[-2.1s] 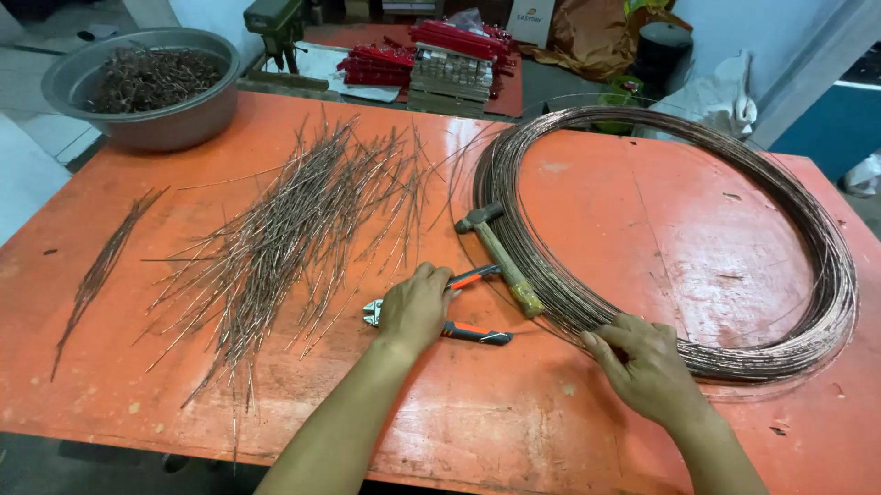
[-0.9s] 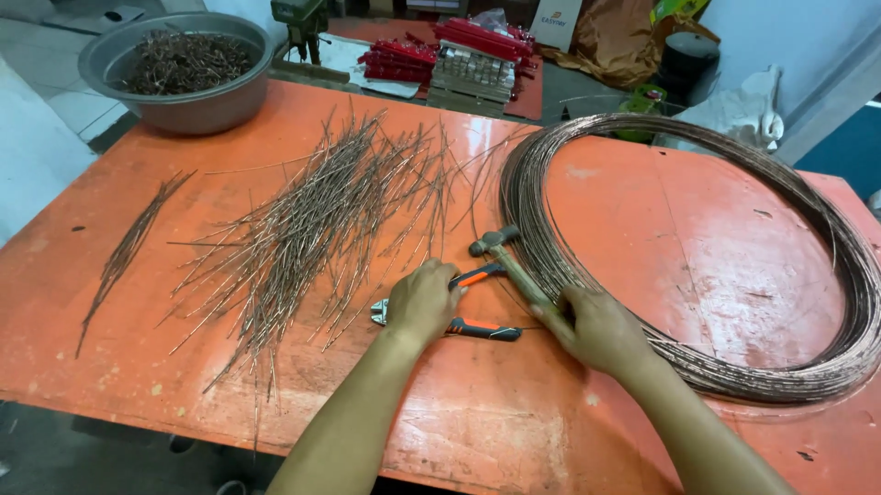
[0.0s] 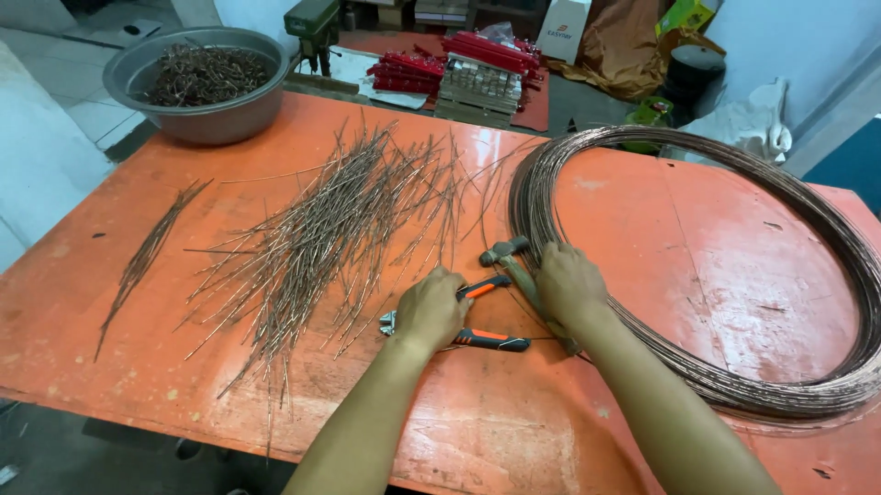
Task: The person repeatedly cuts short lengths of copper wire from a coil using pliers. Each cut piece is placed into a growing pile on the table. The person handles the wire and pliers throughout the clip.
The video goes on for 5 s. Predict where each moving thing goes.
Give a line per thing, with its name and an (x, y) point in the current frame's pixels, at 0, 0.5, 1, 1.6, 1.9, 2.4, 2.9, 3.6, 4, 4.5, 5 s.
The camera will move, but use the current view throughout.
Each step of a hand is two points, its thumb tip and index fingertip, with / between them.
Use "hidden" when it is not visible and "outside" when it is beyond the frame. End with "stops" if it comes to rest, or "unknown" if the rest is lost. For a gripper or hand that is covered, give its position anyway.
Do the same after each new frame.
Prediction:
thin copper wire strand: hidden hidden hidden (515, 281) (507, 299) (492, 322) (513, 323) (501, 320) (460, 302) (491, 298) (475, 309)
left hand: (466, 302)/(464, 294) (467, 301)/(462, 294) (466, 300)/(462, 295) (473, 265)/(467, 255) (440, 259)/(440, 252) (405, 246)/(412, 235) (472, 258)/(468, 259) (455, 249)/(454, 245) (433, 235)/(435, 230) (487, 269)/(480, 264) (429, 235)/(433, 224)
right hand: (542, 271)/(552, 264) (530, 272)/(546, 248) (511, 265)/(536, 255) (565, 333)/(552, 320) (598, 373)/(592, 361) (597, 395)/(617, 407) (593, 387)/(597, 409) (588, 408)/(578, 392) (537, 381)/(515, 365) (526, 352)/(509, 333) (554, 394)/(540, 388)

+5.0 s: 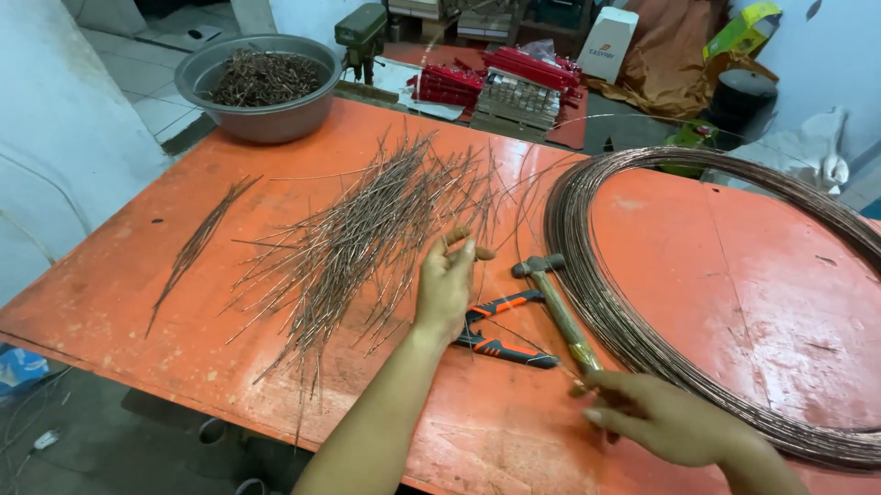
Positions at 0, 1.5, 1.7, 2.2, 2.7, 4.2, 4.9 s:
thin copper wire strand: (509, 319) (486, 311) (487, 305) (487, 307) (459, 288) (463, 289) (455, 274)
left hand: (469, 242)/(472, 232) (472, 253)/(478, 258) (484, 261)/(490, 263) (475, 256)/(478, 264) (451, 243)/(456, 249) (448, 240)/(464, 242) (438, 214)/(459, 219)
right hand: (586, 412)/(570, 405) (526, 366)/(522, 364) (527, 383)/(522, 380) (507, 358)/(512, 357) (523, 415)/(538, 414) (504, 378)/(507, 381) (493, 399)/(512, 396)

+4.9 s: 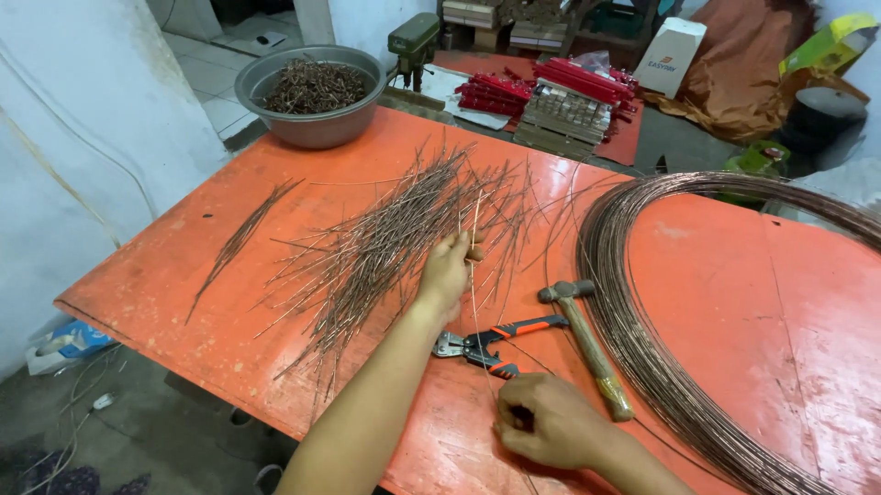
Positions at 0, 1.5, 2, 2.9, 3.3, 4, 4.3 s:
orange and black cutting pliers: (496, 345) (481, 333) (487, 317) (492, 354) (487, 348) stops
thin copper wire strand: (474, 296) (439, 306) (423, 299) stops
left hand: (462, 233)/(484, 238) (442, 222)/(460, 219) (424, 213)/(442, 207) (421, 209)/(440, 204) stops
right hand: (501, 429)/(521, 428) (503, 355)/(512, 329) (512, 333)/(498, 305) (524, 376)/(504, 354) (508, 379)/(507, 359) (517, 375)/(521, 367) (522, 370)/(512, 367)

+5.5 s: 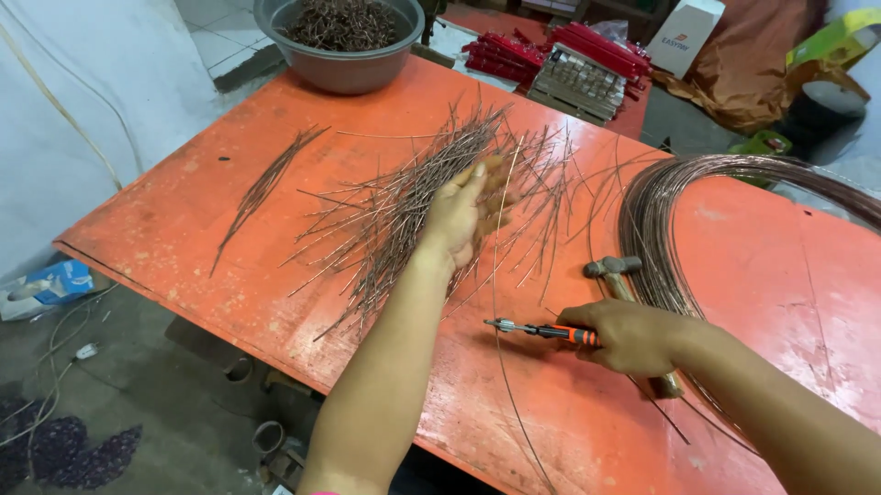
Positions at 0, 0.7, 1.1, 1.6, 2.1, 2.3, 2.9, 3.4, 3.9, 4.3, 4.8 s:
orange and black cutting pliers: (549, 331) (568, 301) (562, 327) (562, 344) (560, 332) (555, 331) (554, 316) (576, 253) (552, 275) (566, 282) (562, 337)
thin copper wire strand: (494, 275) (516, 280) (500, 272) (489, 276) (491, 279) (491, 278) (498, 277) (526, 266) (492, 292) (479, 352) (480, 281)
left hand: (481, 168)/(496, 158) (490, 245)/(501, 238) (495, 179)/(510, 177) (492, 170)/(512, 169) (498, 175)/(516, 175) (498, 176)/(517, 177) (479, 168)/(494, 160) (516, 275)/(533, 266) (498, 300)/(519, 293) (475, 263)/(492, 253) (483, 172)/(502, 163)
right hand: (578, 352)/(557, 335) (586, 330)/(571, 305) (594, 349)/(581, 332) (598, 366)/(578, 345) (591, 359)/(567, 325) (587, 357)/(563, 323) (580, 340)/(559, 313) (591, 289)/(579, 253) (570, 313)/(571, 302) (578, 318)/(563, 286) (590, 360)/(566, 339)

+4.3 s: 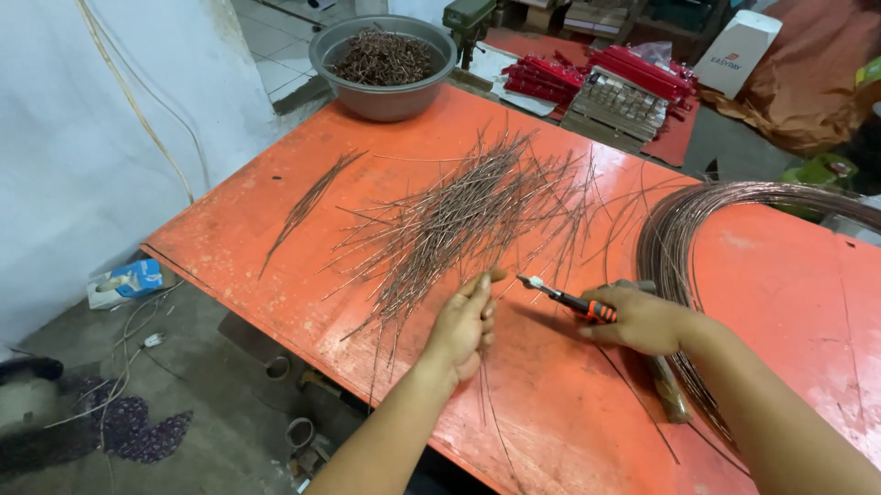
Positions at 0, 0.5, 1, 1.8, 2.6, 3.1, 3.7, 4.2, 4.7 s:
orange and black cutting pliers: (573, 301) (565, 353) (565, 345) (579, 278) (559, 284) (566, 289) (565, 350) stops
thin copper wire strand: (485, 360) (491, 296) (506, 288) (530, 278) (508, 291) (489, 377) (500, 292) stops
left hand: (485, 279)/(502, 270) (497, 197)/(515, 189) (519, 194)/(536, 188) (498, 261)/(514, 255) (506, 304)/(519, 297) (498, 293)/(517, 288) (511, 193)/(531, 190) stops
right hand: (581, 336)/(571, 306) (590, 376)/(570, 355) (583, 365)/(563, 345) (593, 309)/(580, 279) (571, 319)/(568, 306) (576, 322)/(564, 304) (586, 371)/(561, 347) (586, 374)/(562, 352) (579, 376)/(558, 352)

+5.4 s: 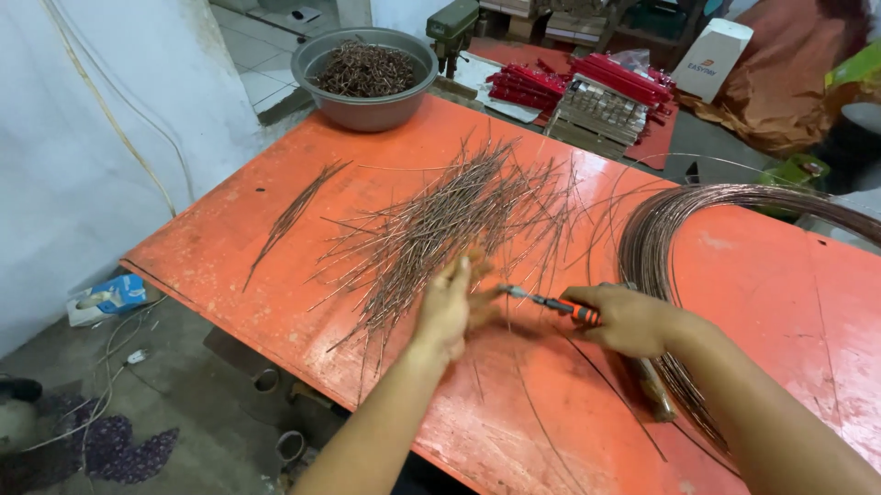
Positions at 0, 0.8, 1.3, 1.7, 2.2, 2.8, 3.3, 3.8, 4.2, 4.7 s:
orange and black cutting pliers: (555, 304) (538, 290) (545, 320) (550, 340) (533, 351) (528, 350) (527, 348) (533, 345) (558, 319) (568, 315)
thin copper wire strand: (508, 296) (494, 298) (491, 373) (492, 300) (497, 297) (500, 298) (494, 290) (491, 296) (486, 290) (485, 285)
left hand: (461, 258)/(477, 249) (494, 310)/(513, 309) (471, 294)/(489, 291) (474, 221)/(492, 216) (488, 218)/(502, 213) (495, 221)/(507, 213) (485, 218)/(498, 209) (482, 218)/(495, 209) (476, 220)/(491, 209) (460, 208)/(474, 196)
right hand: (572, 338)/(557, 303) (551, 316)/(540, 291) (557, 352)/(547, 322) (567, 377)/(557, 334) (572, 388)/(552, 340) (565, 377)/(543, 337) (566, 375)/(541, 335) (553, 361)/(541, 335) (566, 342)/(556, 318) (593, 340)/(598, 335)

